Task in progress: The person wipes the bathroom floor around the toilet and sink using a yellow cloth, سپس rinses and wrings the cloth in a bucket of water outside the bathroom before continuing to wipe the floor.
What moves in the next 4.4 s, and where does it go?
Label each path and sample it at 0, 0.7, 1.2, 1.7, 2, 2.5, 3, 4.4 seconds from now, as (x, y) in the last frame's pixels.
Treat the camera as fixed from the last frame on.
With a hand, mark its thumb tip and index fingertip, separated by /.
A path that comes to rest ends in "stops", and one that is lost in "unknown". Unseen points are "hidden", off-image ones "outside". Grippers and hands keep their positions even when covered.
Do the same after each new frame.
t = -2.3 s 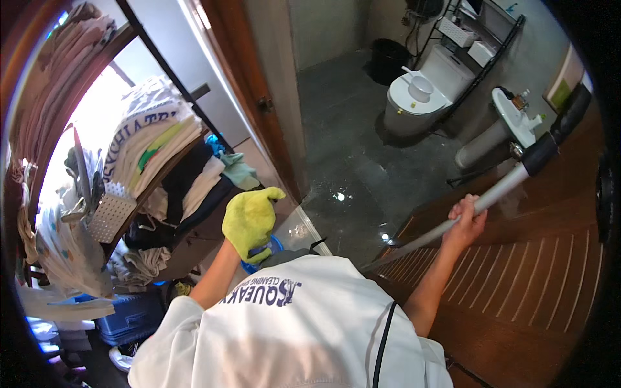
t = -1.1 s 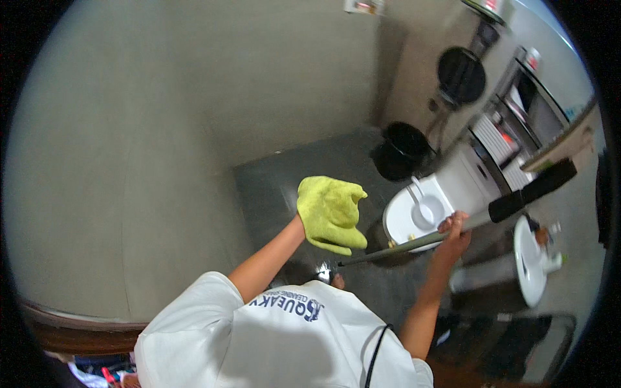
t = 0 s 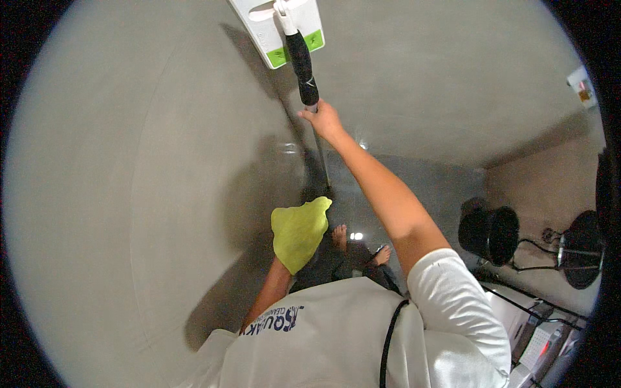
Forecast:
yellow cloth: (299, 232) (365, 201) (403, 285) (404, 383) outside outside (404, 380) (454, 334)
left hand: (317, 231)/(315, 220) (388, 216)/(385, 204) (400, 290)/(405, 285) (431, 357)/(434, 356) outside outside (416, 366)/(418, 363) (417, 319)/(428, 308)
right hand: (300, 113)/(311, 105) (379, 244)/(381, 245) (411, 293)/(402, 289) outside outside outside/(383, 387) (404, 382)/(406, 381) (454, 325)/(455, 326)

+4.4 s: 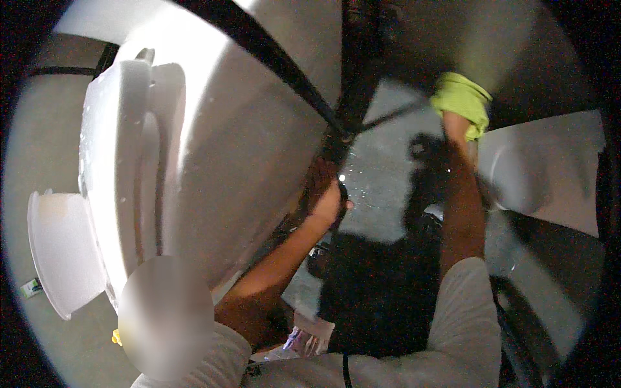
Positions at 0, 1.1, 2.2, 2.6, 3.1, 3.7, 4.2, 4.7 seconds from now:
yellow cloth: (462, 100) (414, 137) (434, 189) (379, 199) (347, 197) (361, 223) (380, 221) (369, 216)
left hand: (348, 208)/(330, 172) (349, 208)/(326, 175) (319, 258)/(305, 227) (319, 263)/(306, 231) (323, 268)/(308, 231) (315, 265)/(311, 247) (341, 241)/(345, 231) (287, 243)/(287, 233)
right hand: (429, 98)/(436, 92) (409, 147)/(415, 136) (426, 187)/(431, 179) (369, 205)/(369, 197) (325, 223)/(327, 196) (360, 225)/(359, 212) (421, 209)/(401, 199) (355, 227)/(356, 210)

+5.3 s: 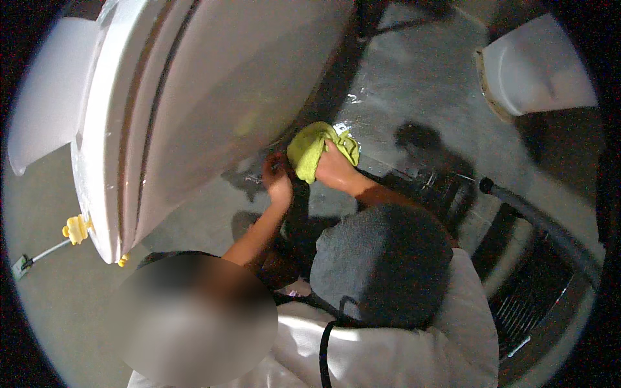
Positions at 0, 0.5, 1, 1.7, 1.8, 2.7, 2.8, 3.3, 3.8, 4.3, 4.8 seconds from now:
yellow cloth: (318, 148) (415, 120) (437, 129) (389, 133) (429, 103) (451, 166) (434, 152) (335, 182) (354, 135) (345, 191) (449, 178)
left hand: (282, 161)/(281, 152) (295, 153)/(297, 142) (307, 149)/(312, 139) (324, 146)/(331, 137) (314, 148)/(320, 140) (299, 147)/(303, 139) (293, 155)/(297, 147) (263, 183)/(261, 175) (266, 184)/(264, 172) (268, 175)/(266, 162) (344, 156)/(355, 145)
right hand: (315, 168)/(308, 159) (411, 128)/(413, 115) (462, 130)/(470, 128) (394, 122)/(398, 105) (422, 94)/(426, 76) (443, 170)/(454, 151) (429, 163)/(436, 142) (335, 189)/(319, 184) (356, 143)/(350, 117) (338, 213)/(329, 214) (455, 183)/(449, 167)

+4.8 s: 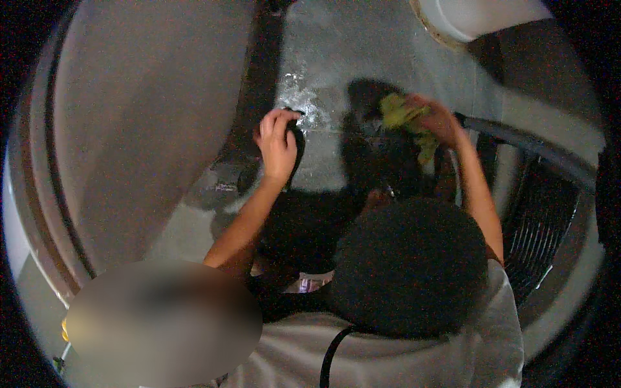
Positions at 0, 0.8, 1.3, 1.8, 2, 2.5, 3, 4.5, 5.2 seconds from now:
yellow cloth: (407, 118) (333, 223) (426, 305) hidden hidden hidden hidden hidden hidden
left hand: (285, 132)/(293, 116) (273, 202)/(281, 187) (228, 367)/(235, 370) outside unknown
right hand: (414, 121)/(403, 106) (338, 210)/(336, 194) (450, 303)/(425, 284) unknown

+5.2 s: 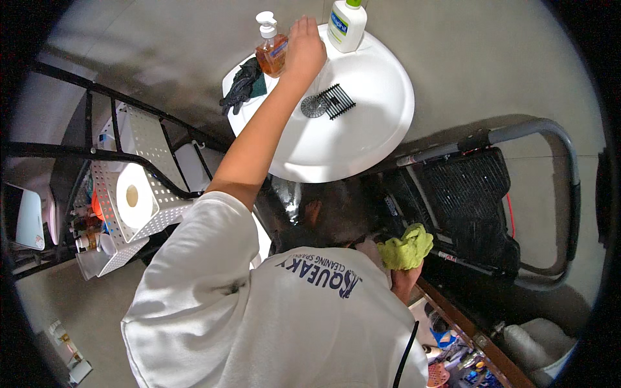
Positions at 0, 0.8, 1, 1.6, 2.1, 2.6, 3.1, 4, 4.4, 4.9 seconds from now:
yellow cloth: (406, 248) (405, 281) (395, 319) (379, 373) outside (390, 379) (388, 358) (388, 363) (385, 361) (375, 351)
left hand: (317, 41)/(312, 20) (378, 207)/(397, 201) (402, 279)/(415, 281) (410, 355)/(412, 358) (409, 383)/(401, 379) (397, 376)/(395, 373) (393, 355)/(393, 354) (389, 356)/(389, 357) (388, 356)/(392, 355) (382, 353)/(381, 350)
right hand: (405, 250)/(416, 238) (416, 292)/(415, 276) (401, 327)/(406, 316) (378, 381)/(385, 376) outside (385, 383)/(389, 380) (381, 361)/(380, 362) (388, 370)/(388, 370) (384, 365)/(383, 365) (374, 351)/(371, 350)

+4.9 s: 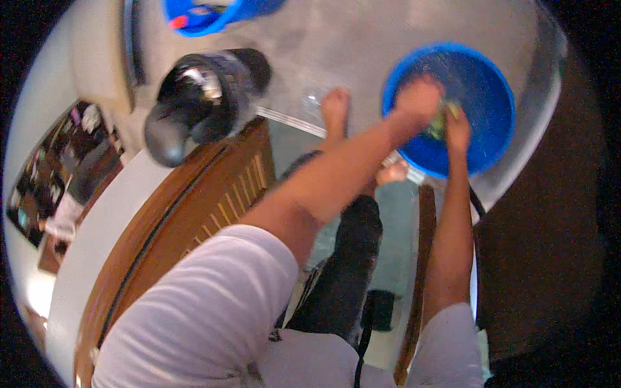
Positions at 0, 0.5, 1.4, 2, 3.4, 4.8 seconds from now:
yellow cloth: (440, 121) (440, 112) (435, 106) (491, 194) (461, 141) (453, 146)
left hand: (438, 102)/(433, 100) (285, 106)/(288, 94) (209, 88)/(217, 87) (211, 88)/(213, 86) (464, 145)/(478, 119) (455, 116)/(452, 117)
right hand: (447, 114)/(450, 112) (462, 123)/(463, 119) (439, 103)/(442, 96) (534, 314)/(550, 293) (448, 186)/(453, 173) (481, 175)/(477, 169)

